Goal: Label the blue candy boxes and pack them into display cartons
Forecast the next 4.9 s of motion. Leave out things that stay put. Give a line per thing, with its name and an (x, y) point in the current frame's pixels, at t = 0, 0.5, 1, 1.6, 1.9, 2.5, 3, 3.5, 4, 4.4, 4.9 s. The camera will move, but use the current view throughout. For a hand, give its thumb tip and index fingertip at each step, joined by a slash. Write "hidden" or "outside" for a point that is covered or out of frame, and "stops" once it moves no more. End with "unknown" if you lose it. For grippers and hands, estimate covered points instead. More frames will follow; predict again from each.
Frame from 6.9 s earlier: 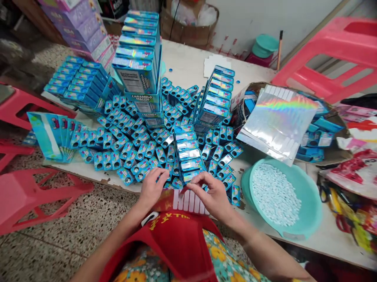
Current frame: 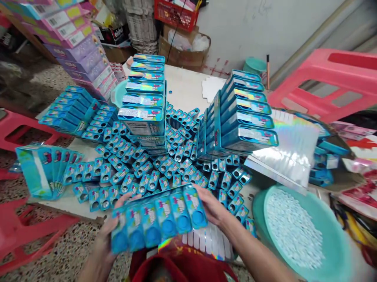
holographic label sheet: (197, 242) (197, 242) (194, 236) (195, 253) (214, 281) (218, 261) (224, 254) (224, 264) outside stops
display carton of blue candy boxes: (159, 219) (192, 185) (193, 180) (193, 180) (193, 180) (193, 180) (193, 180) (193, 180) (193, 180) (193, 180) (195, 185)
holographic label strip: hidden hidden hidden hidden hidden hidden hidden (215, 264) (215, 249) (201, 214) (200, 204)
left hand: (120, 212)/(126, 189) (197, 153)/(196, 152) (177, 210)/(173, 208) (177, 249)/(176, 251) (191, 273)/(190, 275) (202, 244)/(202, 246) (200, 235)/(200, 236) (198, 234)/(198, 235) (212, 262)/(206, 241) (195, 220)/(195, 214) (191, 210)/(189, 203)
right hand: (192, 191)/(184, 186) (215, 210)/(211, 193) (219, 231)/(220, 221) (222, 261)/(227, 265) outside (238, 246)/(233, 231) (212, 248)/(204, 235) (223, 273)/(222, 272) (221, 254)/(222, 254) (209, 214)/(210, 215) (211, 205)/(212, 200)

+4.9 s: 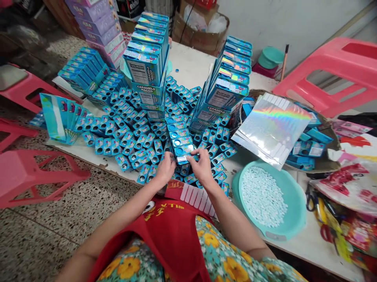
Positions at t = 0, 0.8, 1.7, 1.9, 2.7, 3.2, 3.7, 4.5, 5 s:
holographic label strip: hidden hidden hidden hidden hidden hidden (181, 160) (178, 141) (178, 142)
left hand: (174, 161)/(174, 157) (174, 179)/(175, 183) (175, 155)/(176, 153) (174, 151)/(174, 147) (173, 178)/(175, 179) (171, 176)/(174, 177) (178, 167)/(179, 167) (170, 149)/(169, 148) (175, 174)/(175, 176)
right hand: (190, 155)/(192, 152) (182, 191)/(177, 184) (182, 153)/(183, 153) (184, 147)/(185, 148) (183, 180)/(181, 173) (176, 188)/(175, 187) (181, 159)/(183, 162) (186, 137)/(189, 137) (177, 151)/(181, 139)

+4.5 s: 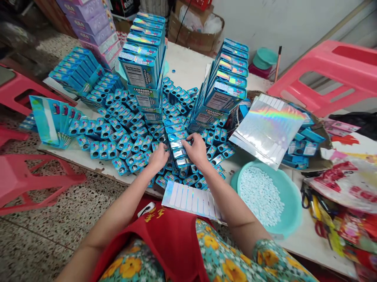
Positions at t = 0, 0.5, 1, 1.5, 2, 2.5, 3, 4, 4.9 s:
left hand: (169, 153)/(168, 151) (175, 178)/(174, 180) (172, 180)/(174, 183) (171, 185)/(173, 184) (168, 184)/(172, 178) stops
right hand: (185, 141)/(188, 140) (176, 155)/(181, 143) (180, 169)/(182, 153) (174, 188)/(172, 178) (171, 191)/(170, 178) (172, 191)/(168, 180) (174, 188)/(174, 184) (175, 190)/(170, 180) (172, 191)/(170, 188)

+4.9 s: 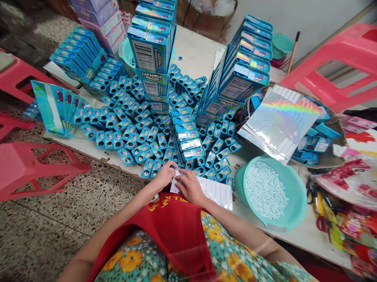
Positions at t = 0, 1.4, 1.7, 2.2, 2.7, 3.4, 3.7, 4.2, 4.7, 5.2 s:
holographic label sheet: (203, 190) (199, 185) (199, 185) (199, 185) (199, 185) (206, 208) (203, 279) outside outside outside
left hand: (175, 173)/(178, 168) (176, 129)/(177, 123) (175, 128)/(176, 122) (177, 129)/(174, 123) (186, 139)/(176, 129) (182, 173)/(178, 175) (177, 196)/(180, 192) (203, 263)/(214, 213) (177, 250)/(180, 221) (156, 228)/(158, 224)
right hand: (178, 182)/(176, 179) (187, 121)/(187, 124) (186, 121)/(186, 124) (188, 124)/(192, 119) (188, 123)/(192, 121) (216, 199)/(215, 201) outside outside outside/(280, 271) (229, 267)/(229, 246)

